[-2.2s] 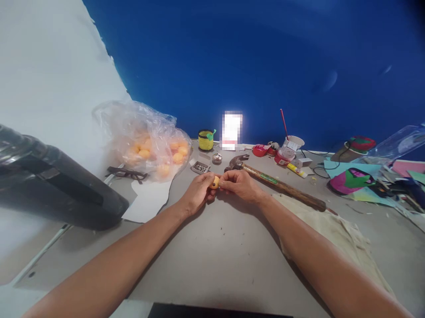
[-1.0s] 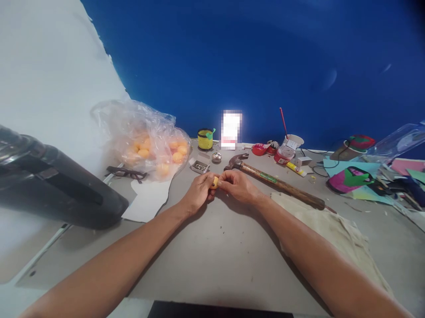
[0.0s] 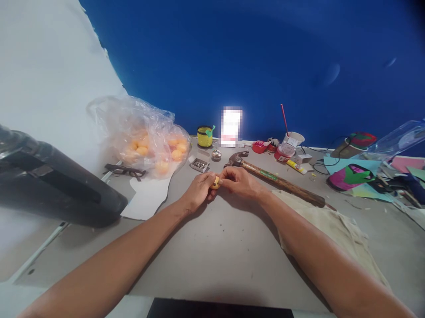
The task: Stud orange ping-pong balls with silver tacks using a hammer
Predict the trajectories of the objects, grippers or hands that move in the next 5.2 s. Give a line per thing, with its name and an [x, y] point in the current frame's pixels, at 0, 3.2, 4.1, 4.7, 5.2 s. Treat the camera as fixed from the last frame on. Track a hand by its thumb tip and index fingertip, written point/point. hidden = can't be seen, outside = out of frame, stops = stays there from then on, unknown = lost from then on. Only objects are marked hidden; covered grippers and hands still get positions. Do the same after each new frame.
orange ping-pong ball: [215, 183] [208, 176] [211, 178] [212, 182] [215, 175]
wooden-handled claw hammer: [274, 179] [258, 163] [277, 178] stops
left hand: [220, 174]/[217, 186] [218, 179]/[211, 180] [222, 179]/[220, 182] [222, 182]/[219, 175] [220, 181]/[214, 168]
right hand: [216, 182]/[222, 185] [234, 161]/[235, 161] [242, 168]/[245, 163] [218, 175]/[217, 173] [217, 181]/[214, 168]

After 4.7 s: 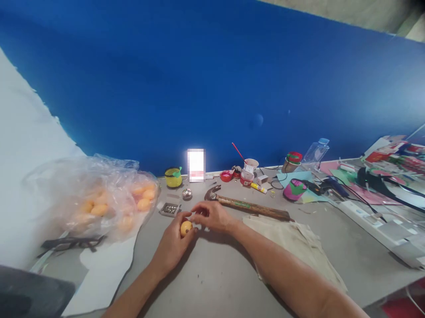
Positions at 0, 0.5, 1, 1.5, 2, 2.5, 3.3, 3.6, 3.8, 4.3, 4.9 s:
orange ping-pong ball: [186, 228] [188, 219] [193, 220] [194, 221] [192, 224] [192, 225] [191, 225] [191, 227] [192, 225] [190, 221] [191, 221]
left hand: [195, 226]/[193, 217] [193, 224]/[187, 210] [196, 227]/[192, 218] [192, 227]/[193, 220] [192, 217]/[190, 215] [192, 220]/[193, 216] [190, 221]/[192, 215] [190, 220]/[192, 215] [190, 218]/[192, 215] [194, 218]/[196, 220] [198, 220]/[196, 220]
right hand: [191, 219]/[191, 215] [191, 225]/[187, 211] [194, 226]/[191, 220] [192, 230]/[193, 224] [189, 239]/[189, 225] [188, 237]/[190, 226] [190, 235]/[193, 229] [185, 241]/[186, 229] [184, 239]/[187, 228] [189, 230]/[181, 216] [190, 229]/[188, 217]

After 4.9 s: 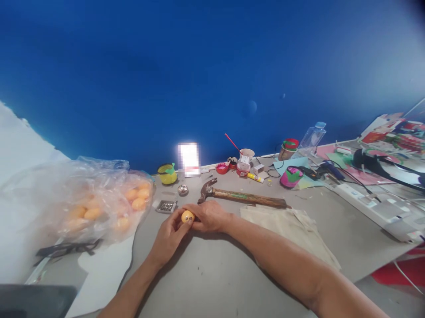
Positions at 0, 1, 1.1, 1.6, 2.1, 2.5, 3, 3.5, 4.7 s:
left hand: [194, 217]/[193, 216] [190, 222]/[192, 221] [189, 221]/[192, 222] [190, 221]/[192, 224] [191, 219]/[192, 225] [192, 217]/[194, 218] [187, 219]/[188, 216] [183, 223]/[189, 225] [179, 222]/[186, 222]
right hand: [187, 225]/[184, 213] [187, 226]/[185, 212] [188, 225]/[185, 211] [190, 225]/[185, 212] [188, 225]/[186, 214] [189, 223]/[186, 213] [190, 222]/[193, 214] [190, 225]/[196, 217] [186, 225]/[197, 218]

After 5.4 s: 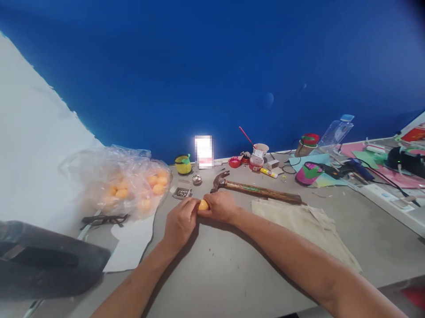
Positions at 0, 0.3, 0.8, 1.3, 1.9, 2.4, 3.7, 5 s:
orange ping-pong ball: [203, 206] [203, 205] [200, 203] [197, 201] [196, 201] [195, 201] [196, 202] [201, 204]
wooden-handled claw hammer: [254, 190] [254, 190] [254, 190] [254, 191] [252, 189] [237, 186] [252, 185] [253, 186]
left hand: [196, 204]/[200, 205] [195, 203]/[200, 206] [201, 200]/[201, 196] [202, 202]/[200, 194] [202, 205]/[198, 196] [200, 206]/[200, 202] [202, 200]/[198, 197] [208, 203]/[204, 199]
right hand: [197, 211]/[207, 204] [196, 212]/[207, 204] [196, 211]/[199, 200] [224, 179]/[227, 174] [222, 186]/[223, 181] [209, 187]/[207, 182] [225, 181]/[224, 175] [223, 181]/[227, 176]

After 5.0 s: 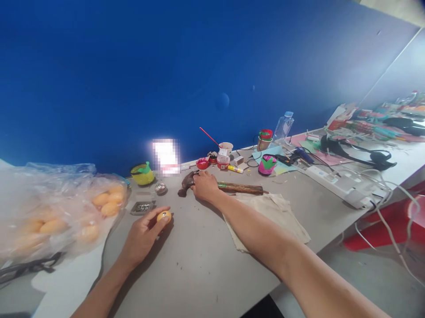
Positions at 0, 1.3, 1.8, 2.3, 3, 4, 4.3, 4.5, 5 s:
left hand: [171, 214]/[170, 211] [170, 221]/[175, 214] [171, 223]/[169, 210] [172, 228]/[174, 215] [171, 226]/[172, 222] [171, 224]/[170, 222] [170, 227]/[175, 219] [171, 225]/[175, 213] [169, 220]/[168, 207]
right hand: [192, 186]/[195, 180] [194, 188]/[197, 183] [194, 188]/[196, 183] [179, 187]/[180, 191] [143, 209]/[144, 211] [136, 199]/[137, 201] [158, 212]/[160, 209] [165, 214]/[173, 212] [166, 210]/[173, 207]

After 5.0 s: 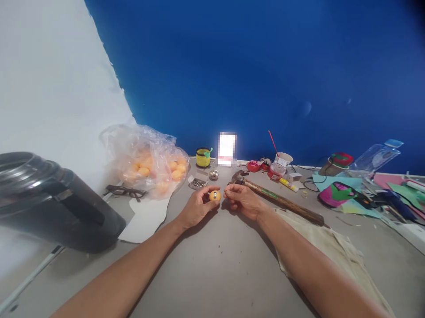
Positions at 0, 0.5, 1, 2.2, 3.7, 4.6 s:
wooden-handled claw hammer: [274, 198] [274, 198] [274, 198] [274, 198] [274, 198] [269, 188]
silver tack: [224, 193] [221, 196] [220, 198] [219, 200] [221, 200] [214, 192]
left hand: [222, 202]/[220, 190] [223, 203]/[222, 193] [225, 204]/[222, 196] [223, 206]/[219, 198] [226, 209]/[225, 198] [218, 202]/[214, 193]
right hand: [226, 192]/[227, 193] [222, 198]/[224, 197] [220, 201]/[222, 201] [218, 202]/[222, 203] [220, 195]/[226, 201] [244, 180]/[247, 177]

